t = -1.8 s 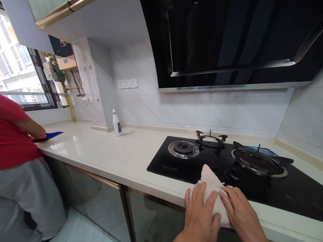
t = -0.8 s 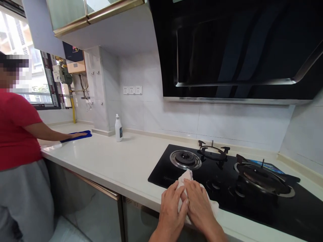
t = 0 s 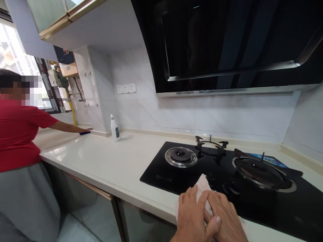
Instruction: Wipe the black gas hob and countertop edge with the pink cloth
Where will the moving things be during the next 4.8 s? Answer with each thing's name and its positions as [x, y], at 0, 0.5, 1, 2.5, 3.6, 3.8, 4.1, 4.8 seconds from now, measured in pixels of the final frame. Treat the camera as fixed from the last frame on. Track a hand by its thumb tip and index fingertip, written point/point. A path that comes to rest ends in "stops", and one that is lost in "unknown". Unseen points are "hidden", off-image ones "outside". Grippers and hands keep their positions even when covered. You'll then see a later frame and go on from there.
pink cloth: [203, 202] [247, 220] [198, 204] [228, 214] [179, 195] stops
left hand: [219, 221]/[208, 193] outside/[258, 223] [199, 223]/[199, 208] [229, 221]/[228, 217] [173, 185]/[174, 187] [176, 181]/[175, 182] [177, 184]/[175, 182] [185, 200]/[181, 184]

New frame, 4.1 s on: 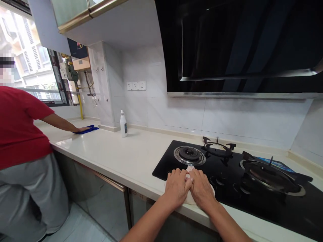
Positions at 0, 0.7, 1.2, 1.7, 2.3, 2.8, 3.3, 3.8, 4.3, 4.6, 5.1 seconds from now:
pink cloth: [191, 187] [193, 188] [195, 176] [196, 175] [198, 169] [200, 169] [198, 167] [180, 163] [157, 158] [154, 163] [151, 173]
left hand: [190, 179]/[187, 177] [199, 194]/[194, 180] [198, 172]/[191, 164] [198, 173]/[194, 165] [198, 165]/[196, 162] [205, 169]/[197, 158] [201, 166]/[194, 158] [182, 161]/[177, 154] [155, 157]/[152, 151] [152, 163]/[149, 157] [151, 175]/[148, 168]
right hand: [188, 178]/[187, 176] [198, 193]/[195, 179] [201, 193]/[198, 179] [201, 194]/[197, 179] [193, 199]/[192, 190] stops

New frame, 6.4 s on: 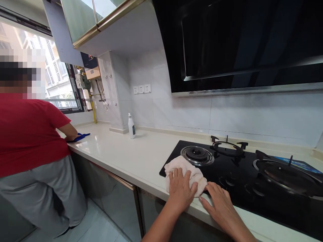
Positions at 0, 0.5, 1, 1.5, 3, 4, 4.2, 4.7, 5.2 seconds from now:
pink cloth: [186, 175] [186, 175] [186, 175] [186, 175] [178, 165] [169, 149] [168, 147] [145, 163] [146, 171]
left hand: [194, 183]/[190, 172] [194, 183]/[191, 173] [193, 183]/[190, 174] [193, 181]/[190, 172] [150, 162]/[150, 161] [145, 165]/[145, 164] [143, 163]/[143, 160] [134, 156]/[135, 153] [140, 157]/[141, 162]
right hand: [201, 197]/[202, 190] [201, 198]/[202, 190] [202, 198]/[203, 190] [203, 197]/[203, 192] [180, 169]/[187, 162] [169, 151]/[173, 146] [166, 150]/[171, 145] [143, 172]/[146, 162] [149, 174]/[151, 166]

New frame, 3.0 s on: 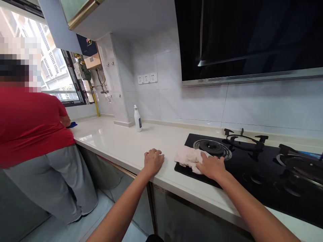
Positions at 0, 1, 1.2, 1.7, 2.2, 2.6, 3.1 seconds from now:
pink cloth: [192, 159] [178, 142] [178, 140] [155, 157] [158, 165] [168, 146] [172, 140]
left hand: [162, 156]/[161, 155] [157, 159]/[156, 157] [154, 157]/[154, 154] [144, 150]/[144, 147] [150, 151]/[152, 156] [153, 154]/[155, 154] [153, 154]/[155, 156]
right hand: [196, 164]/[202, 156] [179, 144]/[182, 139] [176, 143]/[180, 138] [155, 166]/[156, 156] [161, 168]/[163, 160] [173, 147]/[176, 142] [176, 141]/[179, 137]

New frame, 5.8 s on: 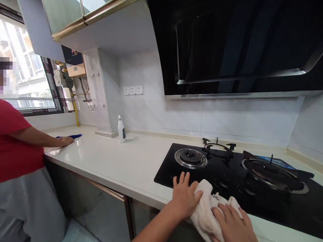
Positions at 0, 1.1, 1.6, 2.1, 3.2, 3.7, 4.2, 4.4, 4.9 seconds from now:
pink cloth: [212, 210] [165, 197] [212, 223] [214, 223] [174, 214] [227, 230] [223, 228] [208, 223] [189, 216]
left hand: [202, 192]/[198, 183] [150, 172]/[152, 170] stops
right hand: [218, 229]/[211, 211] [163, 222]/[165, 200] outside/[224, 220] [230, 238]/[218, 214] [179, 228]/[175, 205] outside/[234, 226] outside/[225, 220] [208, 239]/[210, 216] [185, 235]/[190, 207]

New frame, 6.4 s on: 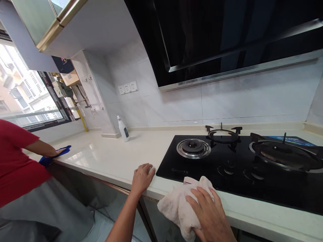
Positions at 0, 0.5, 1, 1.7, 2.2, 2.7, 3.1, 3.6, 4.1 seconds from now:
pink cloth: [185, 204] [185, 204] [185, 204] [185, 205] [219, 203] [253, 200] [175, 185] [182, 180] [192, 181]
left hand: [153, 169]/[154, 167] [153, 169]/[153, 167] [153, 169]/[153, 166] [153, 169]/[153, 167] [153, 169]/[153, 167] [154, 169]/[154, 167] [154, 170]/[154, 167] [153, 169]/[154, 168] [201, 187]/[197, 172]

